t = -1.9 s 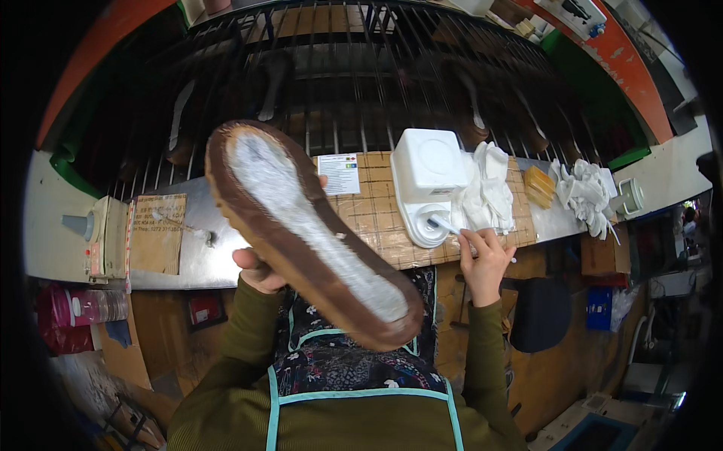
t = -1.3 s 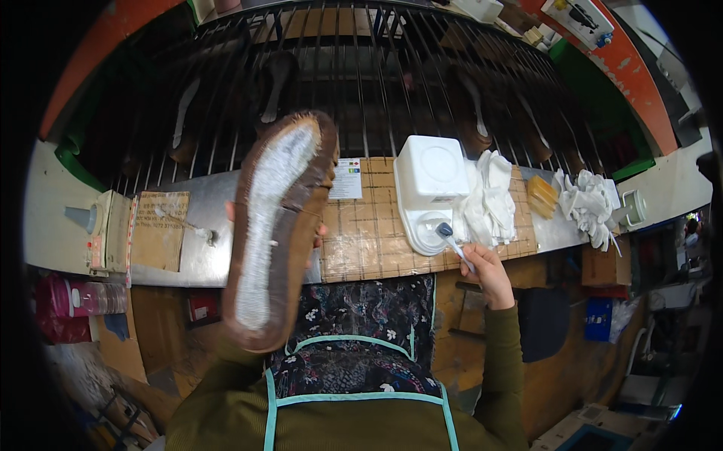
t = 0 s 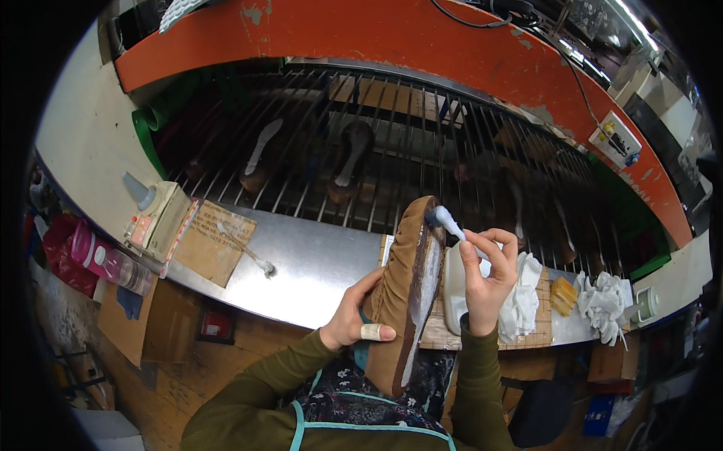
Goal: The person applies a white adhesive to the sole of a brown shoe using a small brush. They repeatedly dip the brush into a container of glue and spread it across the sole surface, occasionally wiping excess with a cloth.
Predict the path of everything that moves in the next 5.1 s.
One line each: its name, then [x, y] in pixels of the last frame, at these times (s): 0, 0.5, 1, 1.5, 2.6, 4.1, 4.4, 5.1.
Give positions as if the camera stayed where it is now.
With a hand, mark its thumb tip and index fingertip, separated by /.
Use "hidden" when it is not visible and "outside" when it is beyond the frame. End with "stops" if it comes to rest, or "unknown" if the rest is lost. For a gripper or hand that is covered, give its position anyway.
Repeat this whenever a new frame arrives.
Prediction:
brown suede shoe on a last: [407, 295] [410, 300] [412, 307] [396, 305] [395, 299] [352, 337] [366, 359] [376, 363]
small white glue brush: [461, 235] [451, 278] [460, 308] [436, 347] [436, 321] [396, 332] [369, 335] [470, 299]
left hand: [394, 335]/[395, 266] [399, 310]/[406, 261] [404, 292]/[415, 268] [386, 286]/[395, 269] [395, 288]/[395, 262] [372, 333]/[402, 324] [390, 346]/[414, 377] [354, 325]/[397, 363]
right hand: [463, 243]/[467, 232] [452, 284]/[457, 271] [461, 311]/[465, 297] [437, 354]/[438, 345] [438, 326]/[440, 317] [397, 330]/[391, 317] [372, 336]/[363, 323] [468, 313]/[465, 301]

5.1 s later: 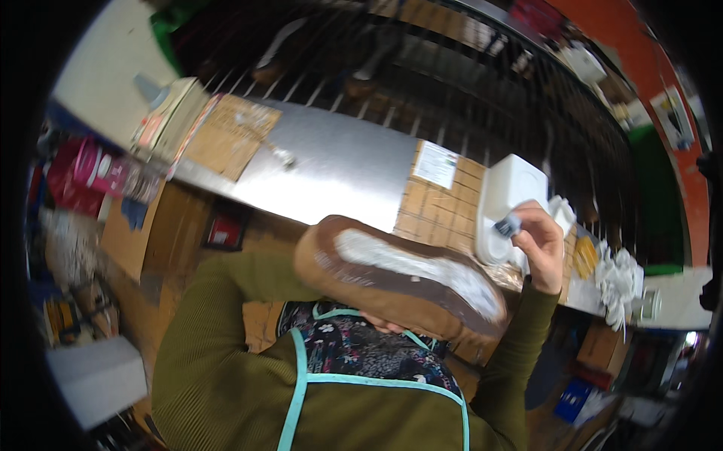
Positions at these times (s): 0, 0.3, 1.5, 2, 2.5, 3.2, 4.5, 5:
brown suede shoe on a last: [401, 278] [404, 220] [450, 180] [453, 186] [454, 183] [452, 183] hidden hidden
small white glue brush: [515, 224] [531, 267] [532, 143] [479, 193] [485, 179] [524, 148] [534, 256] [544, 267]
left hand: [384, 229]/[423, 283] [373, 173]/[416, 194] [428, 130]/[469, 146] [431, 136]/[466, 159] stops
right hand: [510, 239]/[508, 225] [526, 281]/[529, 277] [525, 185]/[533, 179] [481, 236]/[490, 224] [486, 207]/[496, 199] [526, 170]/[535, 163] [518, 288]/[525, 283] [565, 248]/[570, 243]

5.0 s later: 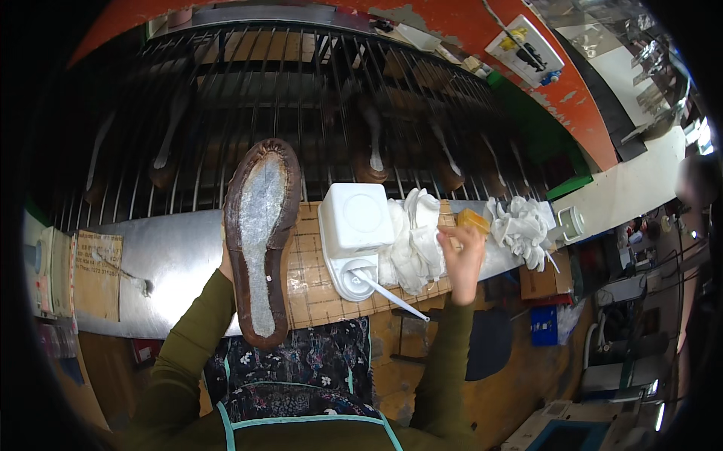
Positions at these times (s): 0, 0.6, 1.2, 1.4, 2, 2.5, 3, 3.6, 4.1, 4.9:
brown suede shoe on a last: hidden hidden hidden hidden hidden hidden [269, 237] [266, 227] [267, 234] [251, 231]
thin white sole-shaped fabric piece: hidden hidden hidden [430, 242] [435, 252] [448, 245] [444, 252] [276, 312] [283, 274] [271, 267]
right hand: [438, 238]/[442, 230] [433, 231]/[437, 228] [439, 244]/[446, 220] [439, 252]/[448, 225] [451, 246]/[464, 221] [463, 247]/[470, 224] [449, 255]/[455, 241] [285, 280]/[287, 268] [280, 236]/[287, 224] [270, 217]/[273, 211]

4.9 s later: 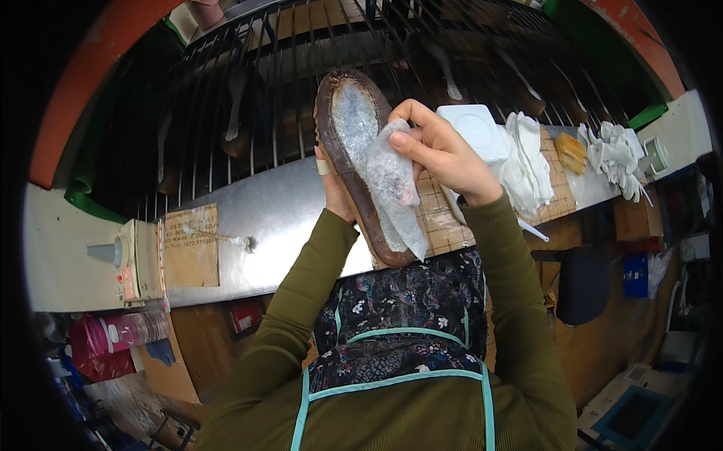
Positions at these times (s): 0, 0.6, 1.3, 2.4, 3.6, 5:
brown suede shoe on a last: [361, 167] [367, 167] [382, 169] [381, 173] [385, 172] [379, 171]
thin white sole-shaped fabric piece: [394, 189] [374, 151] [377, 152] [377, 154] [381, 152] [378, 161]
left hand: [310, 144]/[369, 127] [311, 145]/[364, 119] [326, 153]/[375, 140] [328, 143]/[382, 125] [327, 142]/[385, 129] [321, 150]/[371, 123]
right hand: [391, 133]/[390, 131] [377, 90]/[374, 89] [367, 99]/[375, 92] [377, 160]/[384, 157] [401, 221]/[409, 216] [364, 154]/[370, 103]

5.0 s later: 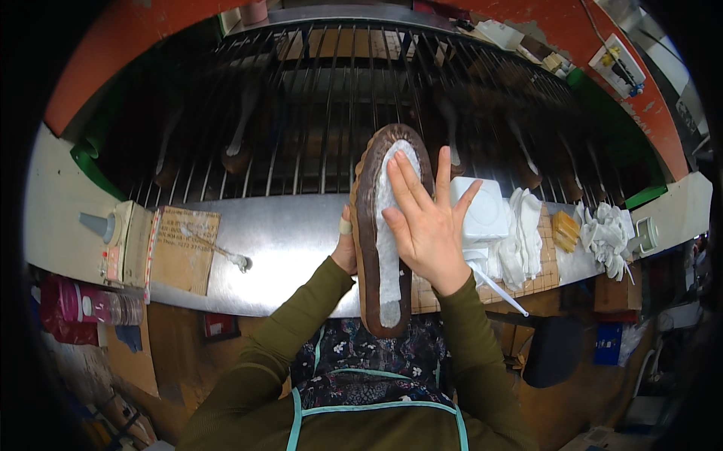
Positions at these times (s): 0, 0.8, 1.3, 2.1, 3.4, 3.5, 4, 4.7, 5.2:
brown suede shoe on a last: [387, 228] [389, 233] [377, 272] [408, 274] [373, 269] [367, 266] [376, 265] [327, 179] [313, 135]
small white glue brush: [497, 289] [500, 295] [499, 281] [495, 287] [412, 321] [412, 323] [443, 208] [456, 267] [455, 262]
thin white sole-shaped fabric piece: [390, 220] [390, 217] [376, 242] [414, 255] [375, 248] [370, 244] [381, 254] [321, 148] [311, 117]
left hand: [340, 197]/[388, 177] [342, 200]/[390, 197] [325, 240]/[378, 228] [357, 247]/[398, 235] [324, 237]/[382, 222] [318, 236]/[375, 221] [321, 256]/[369, 225] [327, 175]/[346, 166] [310, 150]/[321, 145]
right hand: [380, 212]/[395, 163] [461, 278]/[473, 253] [497, 285]/[499, 281] [492, 284]/[495, 283] [422, 319]/[425, 305] [419, 317]/[424, 302] [442, 219]/[450, 207] [459, 274]/[442, 277] [453, 274]/[445, 263]

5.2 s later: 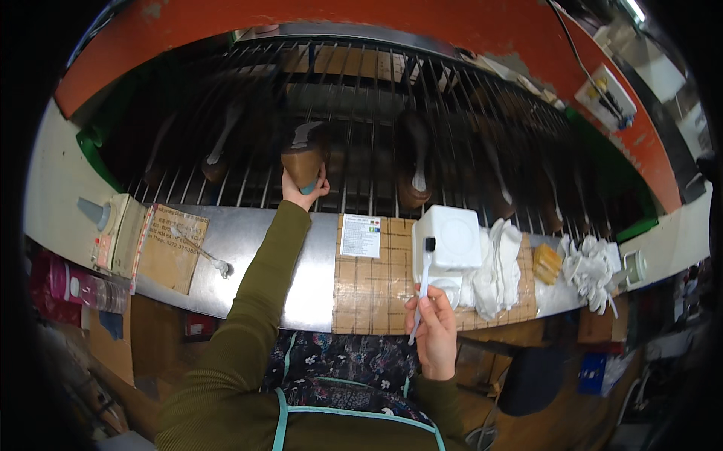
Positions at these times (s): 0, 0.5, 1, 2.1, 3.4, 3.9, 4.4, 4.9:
small white glue brush: [424, 288] [460, 190] [284, 156] [432, 168] [468, 307] [461, 309] [466, 300] [412, 304]
brown suede shoe on a last: [415, 159] [415, 159] hidden [424, 159] [270, 282] [288, 292] [363, 284] [378, 280]
left hand: [300, 165]/[311, 161] [278, 177]/[299, 167] [343, 197]/[346, 192] [353, 200]/[357, 192] [292, 326]/[285, 270] [283, 295]/[286, 237] [317, 264]/[327, 215] [345, 280]/[344, 230]
right hand: [424, 299]/[417, 288] [465, 204]/[453, 214] [287, 155]/[291, 175] [398, 188]/[426, 164] [474, 316]/[477, 314] [469, 313]/[471, 313] [471, 310]/[476, 306] [415, 316]/[421, 304]

